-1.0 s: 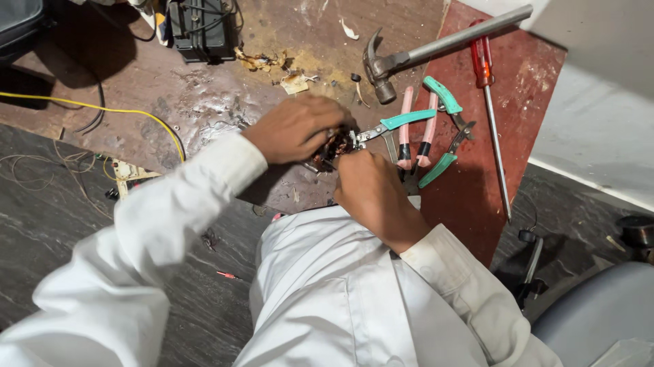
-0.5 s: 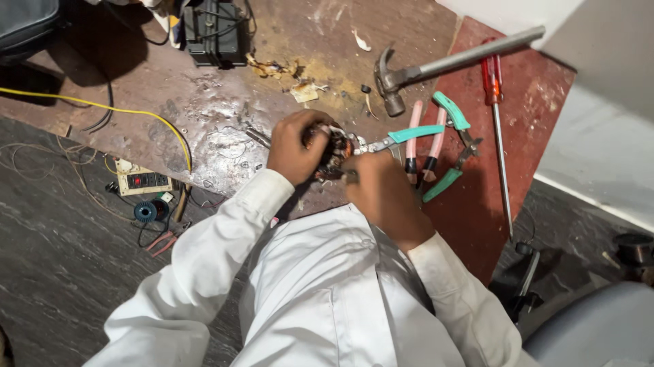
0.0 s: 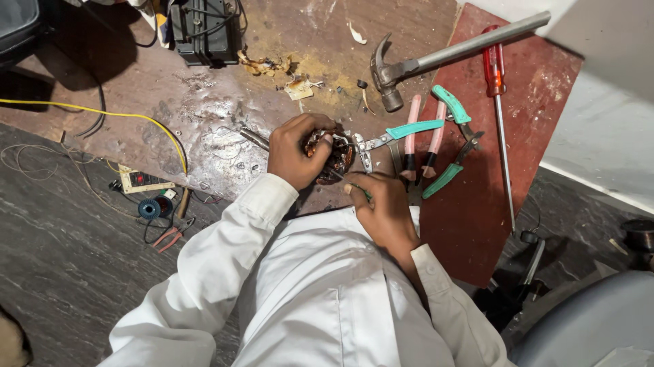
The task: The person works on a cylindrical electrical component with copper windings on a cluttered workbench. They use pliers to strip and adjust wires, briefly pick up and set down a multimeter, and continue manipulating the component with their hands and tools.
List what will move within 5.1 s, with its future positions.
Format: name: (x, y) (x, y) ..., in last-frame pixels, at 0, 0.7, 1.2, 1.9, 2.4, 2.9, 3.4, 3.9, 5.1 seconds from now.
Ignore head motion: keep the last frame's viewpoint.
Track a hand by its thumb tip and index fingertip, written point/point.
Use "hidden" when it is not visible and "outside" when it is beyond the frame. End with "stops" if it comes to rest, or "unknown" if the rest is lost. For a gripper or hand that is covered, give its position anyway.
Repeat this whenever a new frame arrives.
copper-wound motor stator: (330, 156) (332, 153) (333, 153) (340, 158) (344, 158) (345, 158) (345, 159) (345, 160) (348, 164)
small green-handled screwdriver: (358, 190) (368, 190) (371, 191) (374, 188) (368, 181) (386, 195) (370, 188) (369, 187) (390, 183)
left hand: (326, 138)/(330, 126) (325, 137)/(329, 125) (320, 140)/(327, 128) (331, 145)/(334, 134) (334, 143)/(337, 133) (332, 144)/(337, 134) (319, 132)/(339, 134) stops
right hand: (351, 188)/(348, 177) (359, 190)/(360, 179) (363, 196)/(363, 184) (367, 194)/(365, 181) (361, 184)/(365, 178) (384, 202)/(387, 196) (363, 191)/(367, 183) (363, 188)/(364, 181) (383, 186)/(387, 181)

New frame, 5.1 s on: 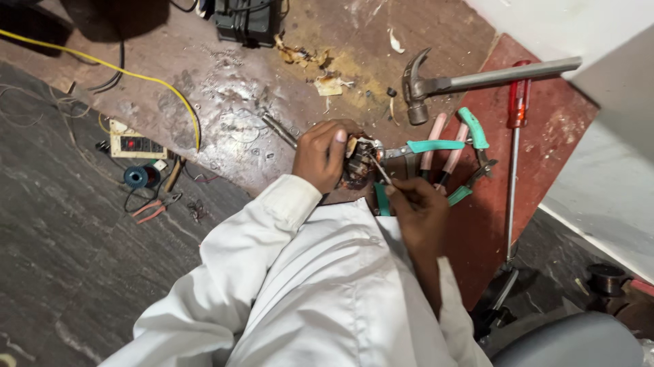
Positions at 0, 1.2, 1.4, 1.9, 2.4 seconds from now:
small green-handled screwdriver: (390, 183) (377, 186) (379, 185) (382, 192) (387, 192)
left hand: (341, 125)/(353, 129) (345, 136)/(351, 138) stops
right hand: (384, 186)/(387, 181) (377, 188)/(378, 180) (380, 190)/(379, 184) (377, 195)/(378, 191) (381, 197)/(383, 195)

